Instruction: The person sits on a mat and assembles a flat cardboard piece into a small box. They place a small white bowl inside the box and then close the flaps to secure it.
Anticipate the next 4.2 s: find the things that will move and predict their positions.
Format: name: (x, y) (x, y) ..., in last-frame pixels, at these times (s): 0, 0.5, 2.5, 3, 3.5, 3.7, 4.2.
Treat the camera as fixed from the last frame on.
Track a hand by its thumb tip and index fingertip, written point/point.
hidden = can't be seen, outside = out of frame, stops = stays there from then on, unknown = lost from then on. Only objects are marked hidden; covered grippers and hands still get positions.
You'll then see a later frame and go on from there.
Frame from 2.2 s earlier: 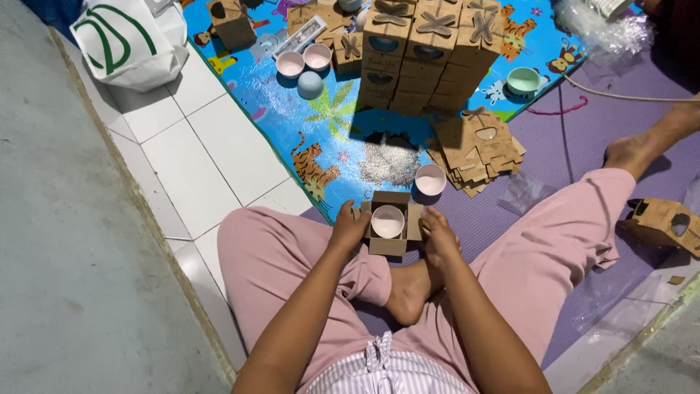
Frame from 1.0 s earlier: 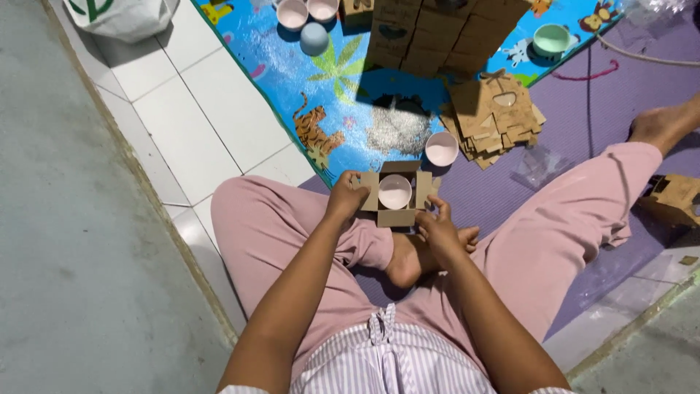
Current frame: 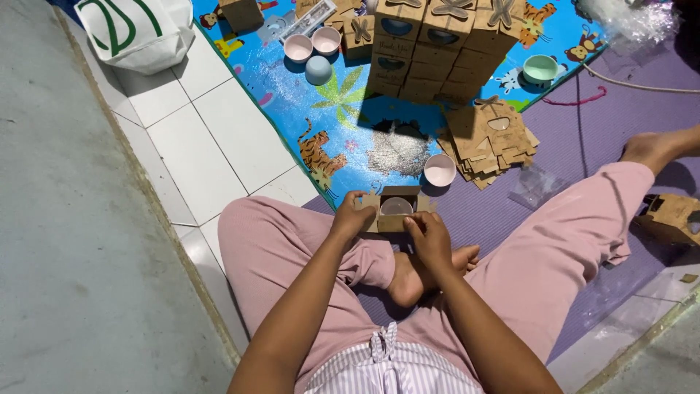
left hand: (373, 209)/(366, 194) (380, 223)/(346, 176) (381, 204)/(347, 175) stops
right hand: (406, 222)/(410, 219) (402, 224)/(410, 215) outside unknown

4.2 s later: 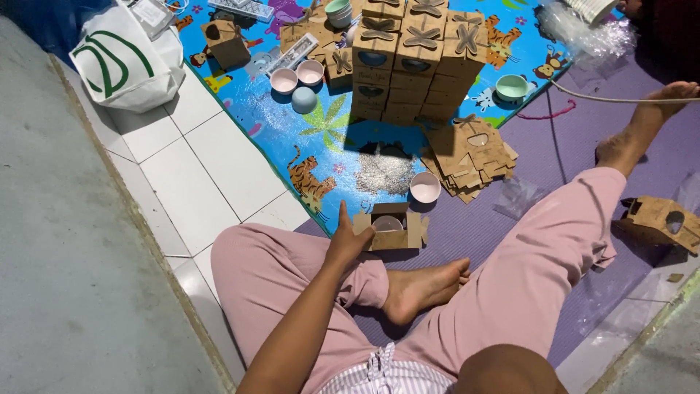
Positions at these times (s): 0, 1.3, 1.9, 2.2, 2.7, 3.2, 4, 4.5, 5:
left hand: (373, 227)/(342, 202) (371, 225)/(340, 199) (368, 227)/(340, 200) (368, 226)/(343, 205) (373, 236)/(361, 223) (391, 252)/(378, 206) (392, 254)/(373, 207) (389, 245)/(374, 212) (382, 234)/(368, 228)
right hand: outside/(95, 319) (398, 213)/(393, 213) (390, 233)/(389, 217) (387, 238)/(387, 228) (386, 237)/(384, 229) (392, 234)/(394, 221) (409, 230)/(418, 216) (407, 226)/(410, 212) (403, 229)/(401, 219)

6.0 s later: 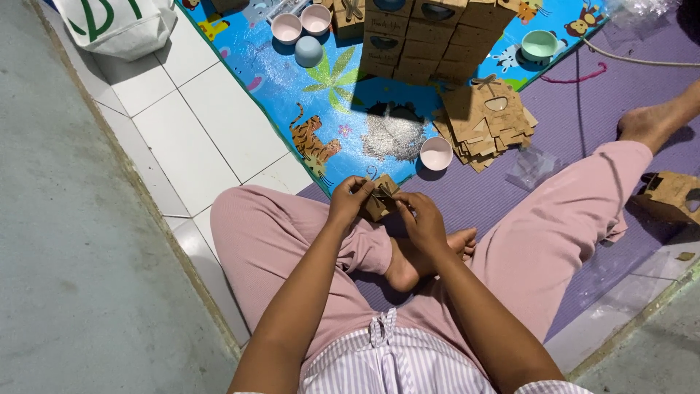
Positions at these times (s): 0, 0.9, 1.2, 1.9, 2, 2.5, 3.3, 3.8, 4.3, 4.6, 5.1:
left hand: (375, 184)/(370, 186) (372, 179)/(369, 182) (381, 188)/(376, 190) (381, 197)/(369, 187) (380, 201)/(369, 183) (372, 202)/(371, 189) (375, 191)/(372, 186) (376, 190)/(370, 186) (381, 198)/(374, 195) (379, 194)/(373, 194) (382, 203)/(376, 200)
right hand: (399, 204)/(394, 198) (395, 209)/(389, 205) (396, 205)/(396, 198) (392, 196)/(392, 194) (392, 195)/(393, 192) (389, 223)/(395, 207) (394, 209)/(393, 203) (397, 202)/(395, 195) (395, 199)/(395, 189) (395, 201)/(393, 189) (391, 204)/(391, 198)

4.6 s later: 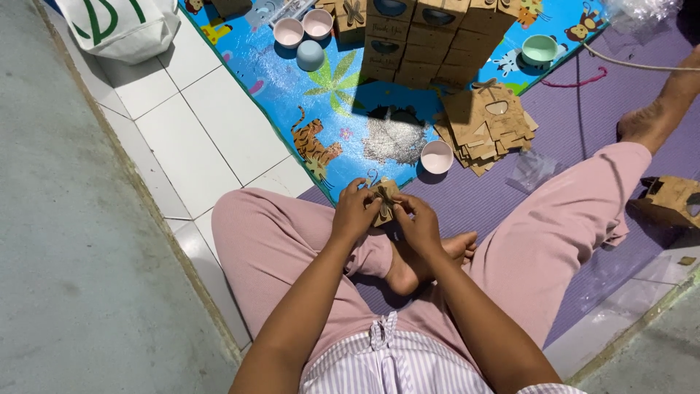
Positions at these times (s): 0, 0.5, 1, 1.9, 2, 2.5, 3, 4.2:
small brown cardboard gift box: (384, 202) (384, 209) (385, 205) (385, 201) (386, 201) (384, 198) (388, 187) (393, 192)
left hand: (379, 201)/(373, 201) (383, 210)/(376, 208) (383, 205)/(377, 202) (375, 195)/(362, 178) (373, 189)/(363, 178) (372, 196)/(362, 184) (363, 176)/(351, 176) (372, 194)/(366, 185)
right hand: (395, 208)/(393, 197) (391, 211)/(391, 205) (393, 206)/(395, 204) (402, 202)/(406, 197) (407, 198)/(409, 195) (406, 198)/(405, 195) (419, 189)/(416, 188) (393, 212)/(395, 205)

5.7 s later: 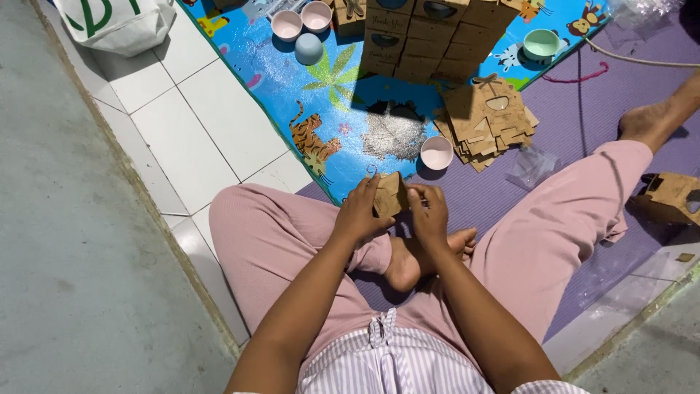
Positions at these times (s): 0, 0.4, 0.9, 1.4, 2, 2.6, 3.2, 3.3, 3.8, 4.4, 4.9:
right hand: (412, 192)/(411, 187) (396, 202)/(405, 190) (396, 204)/(400, 189) (397, 204)/(399, 188) (400, 204)/(400, 189) (395, 202)/(393, 190) (394, 203)/(395, 180) (391, 205)/(395, 180) (400, 199)/(400, 185) stops

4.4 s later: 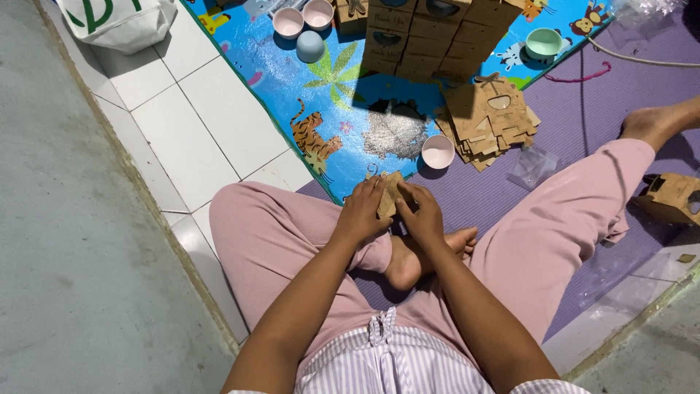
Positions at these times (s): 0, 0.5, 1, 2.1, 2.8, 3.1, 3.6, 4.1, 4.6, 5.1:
left hand: (390, 221)/(383, 178) (391, 221)/(383, 178) (393, 220)/(386, 179) (391, 225)/(389, 179) (391, 223)/(388, 181) (392, 222)/(389, 180) (392, 222)/(389, 181) (393, 223)/(389, 180) (396, 221)/(386, 175) (385, 204)/(371, 185)
right hand: (398, 202)/(399, 183) (403, 201)/(399, 183) (407, 194)/(407, 179) (405, 192)/(410, 186) (402, 189)/(408, 183) (401, 203)/(409, 180) (405, 200)/(412, 176) (408, 193)/(412, 179) (407, 195)/(411, 189) (416, 192)/(411, 196)

